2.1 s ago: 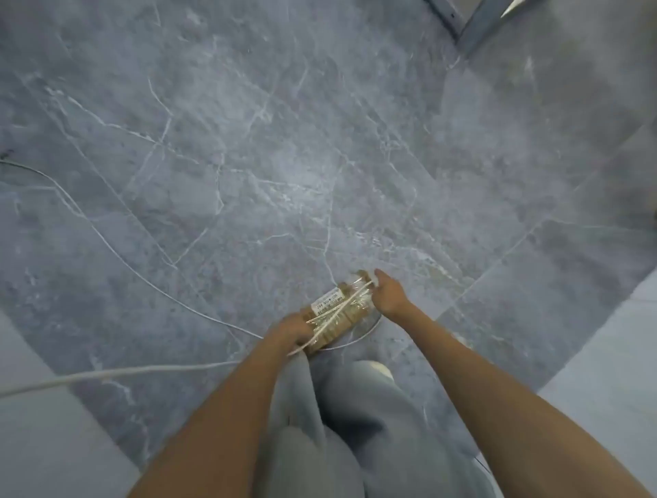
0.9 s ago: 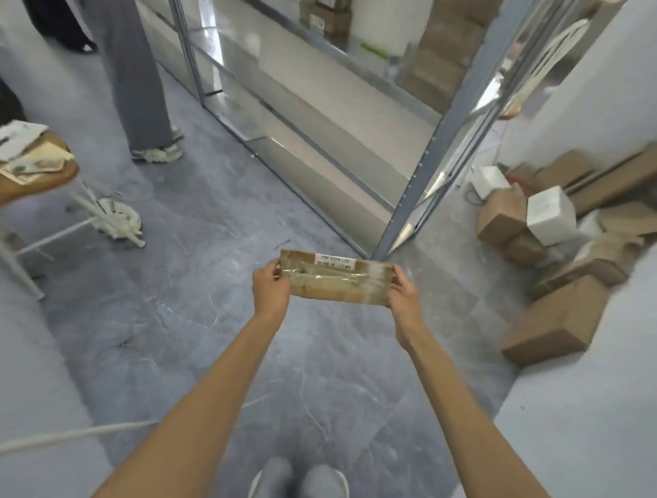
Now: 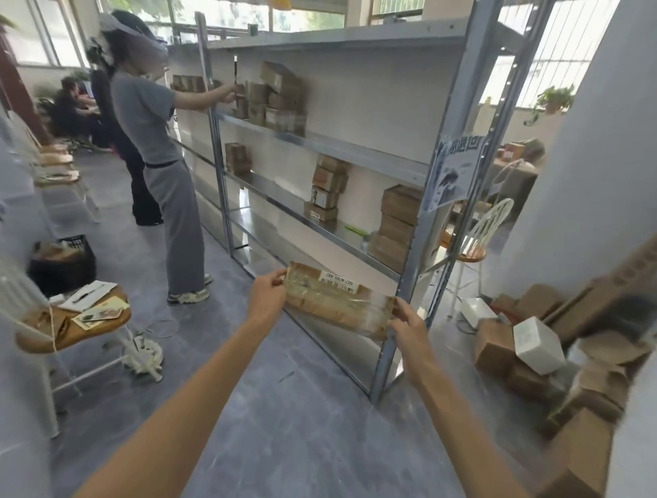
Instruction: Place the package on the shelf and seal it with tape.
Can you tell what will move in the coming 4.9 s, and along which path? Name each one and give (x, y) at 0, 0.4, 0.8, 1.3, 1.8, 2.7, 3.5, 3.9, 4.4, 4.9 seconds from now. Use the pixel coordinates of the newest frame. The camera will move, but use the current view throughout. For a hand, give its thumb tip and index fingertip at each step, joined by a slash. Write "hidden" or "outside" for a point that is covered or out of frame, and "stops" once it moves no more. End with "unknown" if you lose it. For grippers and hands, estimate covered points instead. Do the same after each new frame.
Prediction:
small taped cardboard package with white label: (339, 301) (342, 263) (331, 230) (328, 225) (331, 211) (343, 229) (341, 228) stops
roll of clear tape: hidden (371, 240) (371, 240) (371, 240) (371, 240) (371, 240) (371, 240) (371, 240) (376, 246) (367, 214)
left hand: (282, 290)/(291, 272) (296, 253)/(303, 241) (292, 219)/(300, 211) (295, 215)/(302, 211) (305, 198)/(312, 195) (324, 215)/(326, 217) (319, 214)/(323, 214) (326, 213)/(328, 208) (329, 214)/(332, 210) (350, 196)/(356, 191)
right hand: (385, 319)/(379, 300) (378, 282)/(374, 263) (358, 245)/(364, 231) (349, 235)/(354, 222) (348, 216)/(357, 211) (348, 231)/(356, 231) (354, 229)/(357, 228) (359, 233)/(361, 231) (367, 238)/(363, 238) (359, 205)/(359, 202)

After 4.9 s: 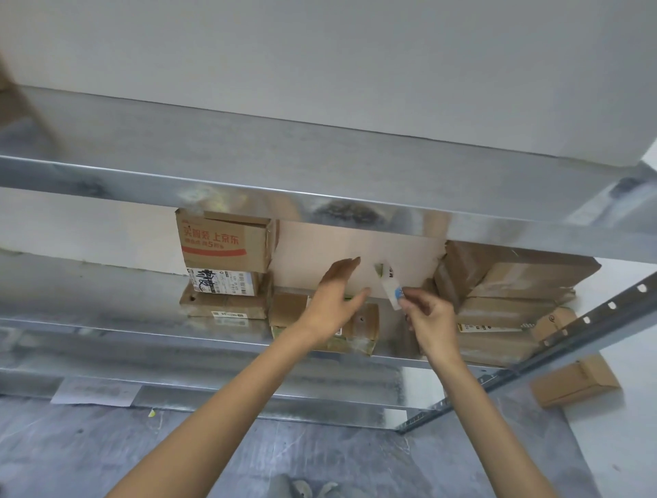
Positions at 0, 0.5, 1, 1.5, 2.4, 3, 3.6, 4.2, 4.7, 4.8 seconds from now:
small taped cardboard package with white label: (324, 323) (324, 323) (324, 323) (324, 323) (324, 323) (324, 323) (324, 323) (324, 322) (327, 335) (329, 336)
roll of clear tape: (389, 285) (381, 283) (378, 296) (379, 287) (369, 362) (359, 376) (357, 380) (358, 377) (373, 370) (382, 362)
left hand: (369, 287)/(357, 256) (391, 279)/(374, 260) (371, 259)/(372, 261) (385, 257)/(386, 260) (364, 268)/(369, 271) (361, 287)/(362, 287) (362, 304)/(369, 301) (370, 305)/(372, 306) (354, 345)/(364, 300) (361, 336)/(365, 307)
right hand: (401, 299)/(398, 290) (393, 284)/(388, 275) (381, 302)/(378, 283) (374, 294)/(372, 279) (373, 333)/(360, 368) (362, 344)/(346, 374) (359, 348)/(348, 373) (359, 347)/(349, 370) (373, 332)/(363, 363) (384, 327)/(370, 360)

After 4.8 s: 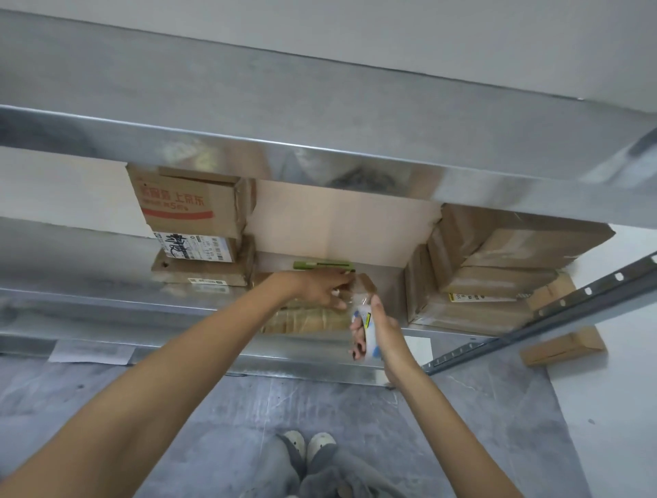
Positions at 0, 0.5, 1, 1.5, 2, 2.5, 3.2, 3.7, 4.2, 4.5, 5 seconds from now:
small taped cardboard package with white label: (312, 305) (317, 300) (317, 303) (317, 306) (316, 309) (318, 310) (318, 296) (318, 294) (319, 291) (320, 288) (317, 304)
roll of clear tape: (368, 332) (362, 350) (356, 349) (356, 348) (364, 337) (372, 327) (369, 346) (364, 327) (366, 329) (369, 319) (363, 315)
left hand: (345, 306)/(352, 274) (347, 289)/(349, 273) (363, 283)/(354, 278) (375, 301)/(350, 295) (371, 295)/(356, 281) (354, 301)/(352, 269) (347, 267)/(348, 264) (345, 264)/(335, 266) (358, 279)/(344, 265) (362, 285)/(359, 248) (348, 296)/(350, 266)
right hand: (370, 297)/(353, 332) (364, 324)/(352, 357) (361, 324)/(350, 357) (361, 325)/(351, 354) (365, 316)/(356, 348) (371, 312)/(353, 334) (368, 324)/(359, 357) (363, 311)/(357, 343) (362, 309)/(353, 336) (368, 320)/(359, 334) (366, 305)/(353, 329)

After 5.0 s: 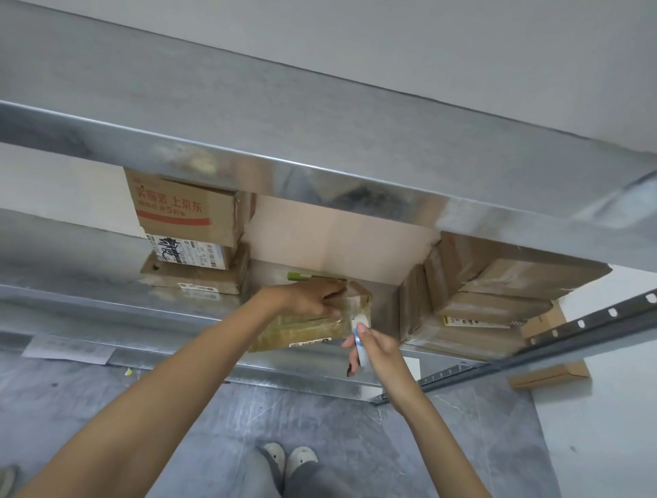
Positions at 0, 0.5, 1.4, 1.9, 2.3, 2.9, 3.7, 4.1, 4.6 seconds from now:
small taped cardboard package with white label: (309, 318) (309, 313) (308, 309) (313, 305) (312, 302) (313, 303) (297, 286) (291, 283) (289, 284)
roll of clear tape: (360, 344) (353, 367) (351, 355) (340, 330) stops
green utility knife: (312, 276) (312, 276) (312, 276) (312, 276) (314, 251) (317, 252) (380, 234) (338, 239) (341, 264)
left hand: (342, 312)/(345, 281) (341, 305)/(345, 280) (337, 299)/(336, 292) (339, 295)/(334, 291) (340, 295)/(334, 293) (339, 297)/(335, 293) (330, 278)/(328, 275) (330, 287)/(327, 283) (319, 291)/(326, 283)
right hand: (360, 324)/(345, 348) (360, 331)/(347, 366) (362, 334)/(351, 359) (345, 273)/(338, 277) (333, 274)/(333, 279) (335, 274)/(337, 279) (369, 281)/(369, 283) (393, 269)/(373, 279) (375, 280)/(363, 275)

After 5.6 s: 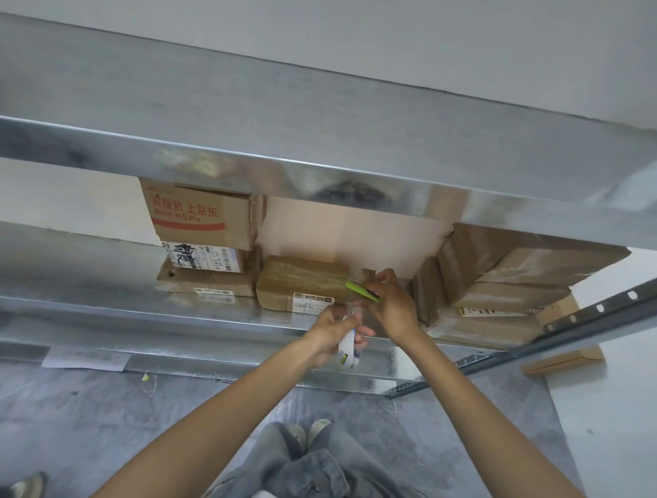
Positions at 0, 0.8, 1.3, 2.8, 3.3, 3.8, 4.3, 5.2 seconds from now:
small taped cardboard package with white label: (315, 287) (315, 287) (315, 287) (315, 287) (332, 282) (329, 281) stops
roll of clear tape: (349, 343) (346, 349) (341, 346) (359, 352) (357, 343) (342, 354) (363, 344) (374, 313)
green utility knife: (363, 293) (396, 289) (380, 302) (378, 295) (366, 296) (363, 288) (397, 273) (393, 295)
left hand: (362, 316)/(363, 318) (354, 319)/(358, 322) (352, 317)/(357, 320) (362, 320)/(365, 321) (360, 315)/(368, 319) (347, 327)/(350, 328) (366, 313)/(371, 315) (375, 279)/(380, 277)
right hand: (356, 298)/(357, 289) (378, 280)/(385, 304) (365, 295)/(369, 308) (374, 302)/(382, 309) (365, 306)/(364, 278) (360, 301)/(357, 272) (400, 277)/(403, 291) (409, 296)/(401, 291)

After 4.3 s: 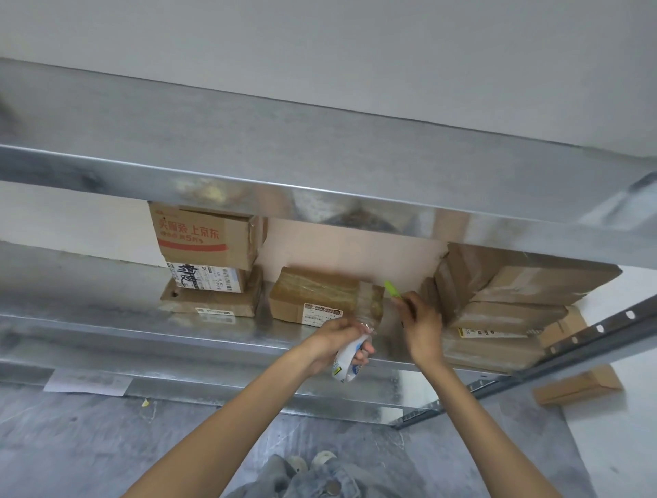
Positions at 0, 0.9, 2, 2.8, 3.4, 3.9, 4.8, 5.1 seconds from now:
roll of clear tape: (350, 356) (357, 321) (365, 294) (373, 281) (374, 277) (378, 291) (391, 313) (394, 319)
green utility knife: (394, 293) (390, 315) hidden (405, 342) stops
left hand: (363, 332)/(368, 334) (370, 297)/(375, 296) (370, 272)/(370, 272) (355, 282)/(357, 281) (351, 275)/(351, 273) (365, 269)/(371, 271) (342, 322)/(337, 281) (332, 305)/(331, 277)
right hand: (397, 297)/(400, 311) (407, 316)/(398, 311) (360, 290)/(355, 298) (361, 286)/(357, 292) (362, 285)/(365, 297) (374, 280)/(380, 308) (389, 314)/(389, 318) (345, 339)/(359, 321)

